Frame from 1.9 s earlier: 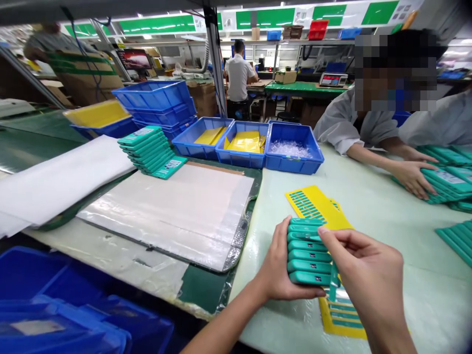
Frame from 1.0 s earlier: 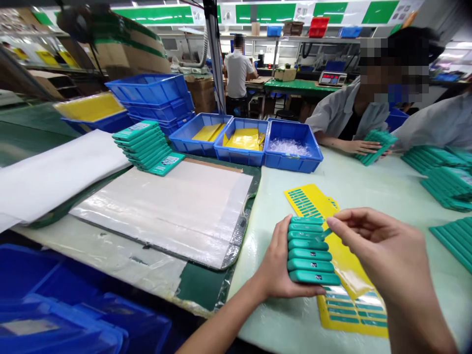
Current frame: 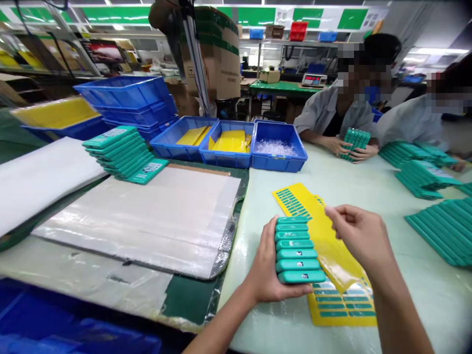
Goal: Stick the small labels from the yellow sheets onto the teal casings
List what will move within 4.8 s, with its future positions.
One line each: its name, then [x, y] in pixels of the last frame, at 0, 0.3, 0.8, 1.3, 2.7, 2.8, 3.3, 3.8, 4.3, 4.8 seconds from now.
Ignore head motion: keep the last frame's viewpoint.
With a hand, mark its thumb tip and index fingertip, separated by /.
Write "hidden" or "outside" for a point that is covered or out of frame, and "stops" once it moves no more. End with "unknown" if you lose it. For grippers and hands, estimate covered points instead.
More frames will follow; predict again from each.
small teal label strip: hidden hidden hidden hidden [327, 315] [327, 315] [353, 306] [300, 265] [296, 265] [295, 261]
right hand: [324, 208]/[324, 217] [307, 214]/[308, 216] [306, 216]/[305, 217] [306, 217]/[305, 216] [313, 248]/[317, 259] [311, 247]/[314, 259] [311, 243]/[338, 273] [308, 252]/[318, 254] [298, 248]/[305, 240] [306, 249]/[307, 235]

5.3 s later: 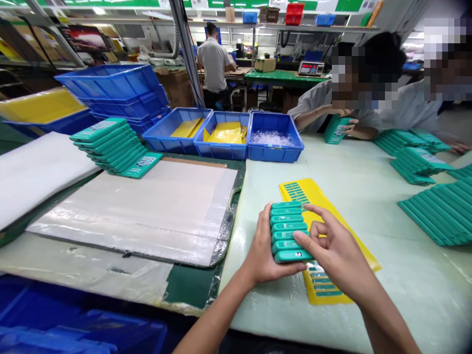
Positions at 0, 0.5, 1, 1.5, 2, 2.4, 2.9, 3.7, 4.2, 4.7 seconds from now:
yellow label sheet: [326, 218] [331, 227] [321, 231] stops
small teal label strip: hidden hidden [310, 211] [301, 256] [293, 256] [293, 256] [292, 255] [295, 253] [294, 250] [294, 255]
right hand: [298, 227]/[303, 207] [312, 207]/[312, 199] [315, 208]/[317, 214] [306, 243]/[304, 225] [295, 245]/[290, 221] [297, 248]/[288, 223] [297, 247]/[289, 217] [302, 233]/[305, 212] [308, 228]/[302, 206] [291, 222]/[295, 199]

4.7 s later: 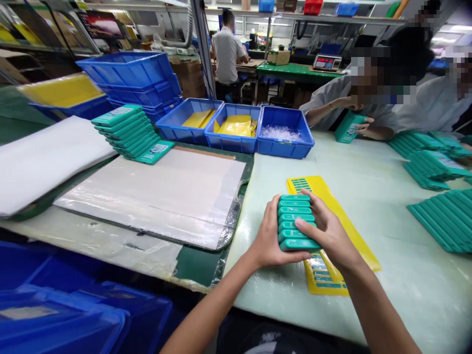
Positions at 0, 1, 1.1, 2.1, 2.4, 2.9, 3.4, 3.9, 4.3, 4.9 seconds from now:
right hand: [298, 212]/[302, 192] [291, 230]/[296, 202] [291, 232]/[295, 202] [321, 234]/[319, 241] [293, 230]/[295, 239] [292, 219]/[295, 227] [294, 213]/[296, 220] [294, 208]/[296, 217] [302, 221]/[303, 230] [308, 200]/[310, 208]

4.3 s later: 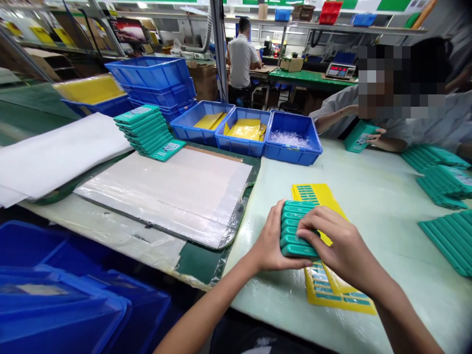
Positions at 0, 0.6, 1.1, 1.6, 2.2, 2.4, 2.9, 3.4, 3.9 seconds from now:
left hand: [312, 273]/[285, 200] [313, 276]/[286, 201] [315, 275]/[292, 203] [314, 277]/[287, 202] [311, 274]/[284, 202] [310, 273]/[285, 202] [310, 269]/[279, 201] [302, 267]/[270, 202] [305, 266]/[269, 204]
right hand: [306, 228]/[306, 236] [313, 207]/[315, 215] [295, 203]/[296, 211] [304, 203]/[306, 213] [307, 190]/[313, 200] [295, 195]/[297, 203] [317, 151]/[320, 158] [301, 131]/[304, 131] [298, 134]/[300, 134]

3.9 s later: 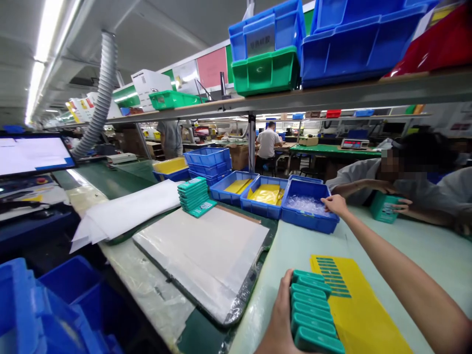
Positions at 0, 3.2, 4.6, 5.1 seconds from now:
stack of teal casings: [193, 188] [193, 188] [193, 188] [200, 196]
short stack of teal casings: [195, 202] [195, 202] [195, 202] [204, 213]
teal casing with printed label: [203, 207] [208, 223] hidden hidden
left hand: outside/[287, 274] [212, 216]/[208, 213] [189, 198]/[192, 201] unknown
right hand: [317, 199]/[320, 200] [233, 268]/[239, 272] [203, 203]/[203, 207] unknown

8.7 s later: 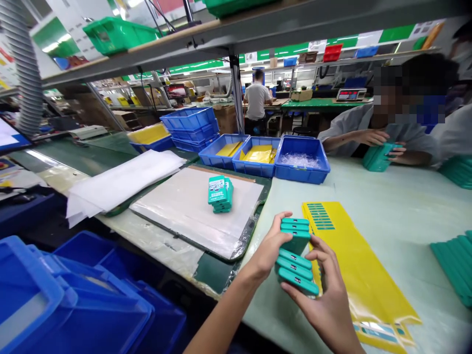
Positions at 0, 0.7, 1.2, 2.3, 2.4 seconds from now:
stack of teal casings: [296, 255] [301, 253] [298, 252] [296, 242] [296, 241]
yellow label sheet: [354, 259] [354, 259] [354, 259] [354, 259] [341, 251]
left hand: [294, 237]/[293, 216] [288, 218]/[296, 223] [229, 186]/[223, 186] [311, 281]/[280, 211] [311, 279]/[280, 211]
right hand: [287, 275]/[307, 260] [285, 267]/[311, 223] [285, 263]/[301, 224] [347, 248]/[359, 235] [360, 248]/[376, 248]

